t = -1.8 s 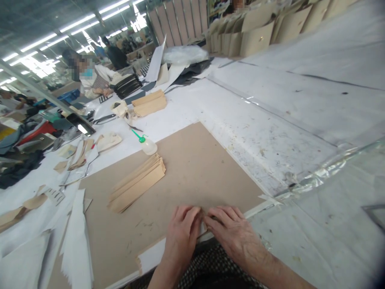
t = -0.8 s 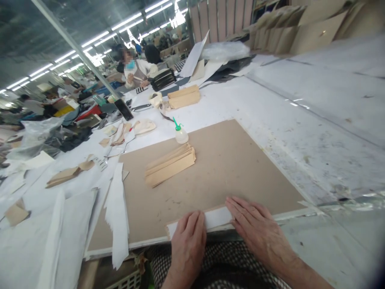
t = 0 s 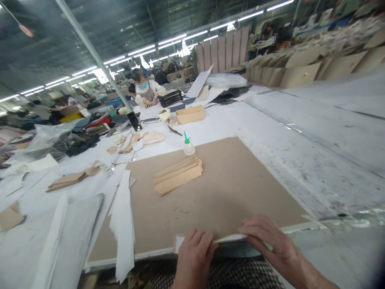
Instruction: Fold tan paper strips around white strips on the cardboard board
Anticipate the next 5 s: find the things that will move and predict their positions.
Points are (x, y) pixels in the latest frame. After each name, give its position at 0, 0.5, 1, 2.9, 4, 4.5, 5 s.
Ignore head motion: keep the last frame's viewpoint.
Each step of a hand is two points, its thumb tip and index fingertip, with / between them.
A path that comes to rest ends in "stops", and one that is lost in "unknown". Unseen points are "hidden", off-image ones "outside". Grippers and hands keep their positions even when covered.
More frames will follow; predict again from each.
tan paper strip folded around white lining: (220, 239) (206, 240) (188, 256) hidden hidden hidden hidden
tan paper strip: hidden hidden hidden hidden hidden outside (190, 242)
left hand: (211, 241)/(216, 234) (209, 250)/(209, 238) (180, 236)/(182, 240) outside unknown
right hand: (249, 235)/(239, 229) (206, 224)/(212, 242) (199, 242)/(202, 252) unknown

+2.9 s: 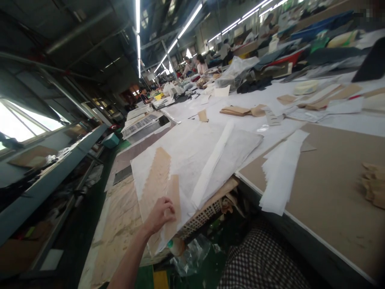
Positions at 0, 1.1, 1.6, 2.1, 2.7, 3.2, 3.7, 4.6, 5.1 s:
tan paper strip folded around white lining: (173, 205) (181, 218) (181, 218) hidden hidden hidden hidden hidden hidden
tan paper strip: hidden (163, 167) (261, 222) hidden hidden outside outside stops
white strip: hidden hidden hidden hidden hidden hidden hidden (303, 163) (337, 223)
left hand: (176, 218)/(174, 216) (153, 156)/(156, 158) unknown

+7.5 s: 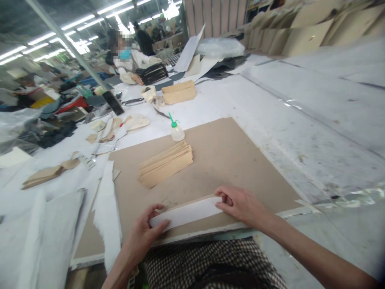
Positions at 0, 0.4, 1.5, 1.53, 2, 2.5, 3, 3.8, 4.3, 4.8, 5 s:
tan paper strip: (185, 205) (185, 205) (185, 205) (185, 205) (185, 205) (185, 205) (185, 205) (206, 199) (191, 199) (193, 200) (195, 199)
white strip: (186, 214) (184, 215) (185, 217) (183, 216) (184, 214) (184, 214) (184, 214) (206, 206) (191, 207) stops
left hand: (167, 219)/(163, 209) (159, 221)/(157, 211) (158, 224)/(157, 210) (157, 224)/(158, 210) (173, 231)/(171, 225) (169, 230)/(173, 223) (184, 236)/(175, 219) (198, 219)/(200, 212) (178, 225)/(177, 216) (226, 218)/(228, 207) (225, 215)/(229, 205)

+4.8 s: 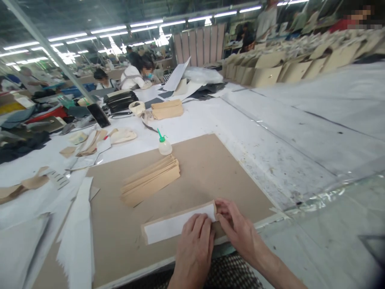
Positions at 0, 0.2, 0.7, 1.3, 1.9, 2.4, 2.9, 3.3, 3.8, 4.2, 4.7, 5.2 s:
left hand: (211, 232)/(212, 221) (210, 230)/(213, 219) (211, 228)/(213, 216) (211, 229)/(213, 216) (210, 234)/(213, 222) (208, 232)/(213, 223) (205, 222)/(211, 213) (205, 220)/(211, 208) (205, 220)/(211, 208) (205, 218)/(209, 210) (204, 218)/(208, 218) (204, 219)/(207, 218)
right hand: (222, 215)/(217, 203) (226, 213)/(219, 202) (229, 217)/(219, 214) (227, 219)/(213, 211) (231, 217)/(219, 216) (226, 225)/(213, 223) (225, 219)/(212, 213) (228, 210)/(216, 206) (225, 208)/(212, 206) (222, 205)/(214, 205) (223, 211)/(213, 209) (223, 211)/(212, 207)

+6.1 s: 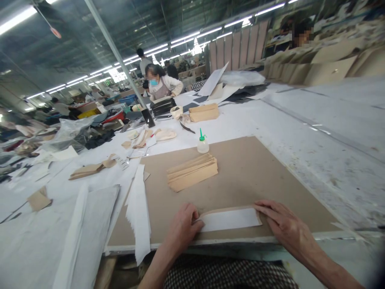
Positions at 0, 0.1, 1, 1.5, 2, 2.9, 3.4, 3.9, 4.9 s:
tan paper strip: (229, 211) (229, 212) (219, 210) (220, 210) stops
left hand: (199, 222)/(196, 222) (199, 225)/(196, 220) (186, 228)/(186, 212) (183, 233)/(183, 228) (185, 242)/(190, 234) (186, 243)/(194, 234) (182, 241)/(191, 230) (184, 239)/(192, 227) (185, 228)/(188, 221)
right hand: (268, 213)/(254, 208) (267, 213)/(255, 209) (206, 233)/(194, 234) (206, 235)/(193, 234) (205, 238)/(192, 235) (207, 237)/(194, 234) (204, 240)/(191, 230) (203, 237)/(191, 228) (201, 237)/(190, 227)

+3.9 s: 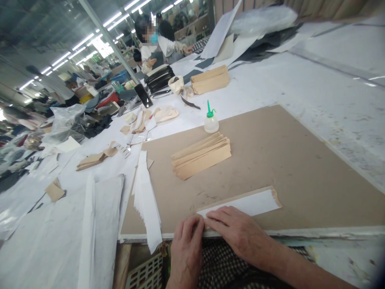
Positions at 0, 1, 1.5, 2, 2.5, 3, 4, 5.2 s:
tan paper strip: (238, 198) (238, 197) (238, 197) (238, 197) (237, 198) (248, 199) (254, 206) (245, 209)
white strip: (241, 206) (241, 206) (241, 206) (241, 206) (241, 206) (252, 204) (262, 207) (253, 214)
left hand: (196, 233)/(204, 219) (196, 220)/(200, 213) (195, 220)/(197, 217) (198, 223)/(203, 217) (198, 224)/(202, 221) (195, 224)/(197, 218) (206, 227)/(201, 207) (189, 219)/(196, 218)
right hand: (217, 230)/(204, 222) (215, 230)/(203, 220) (215, 229)/(203, 221) (216, 229)/(202, 218) (216, 228)/(203, 219) (213, 221)/(209, 208) (217, 227)/(213, 218) (208, 216)/(203, 216)

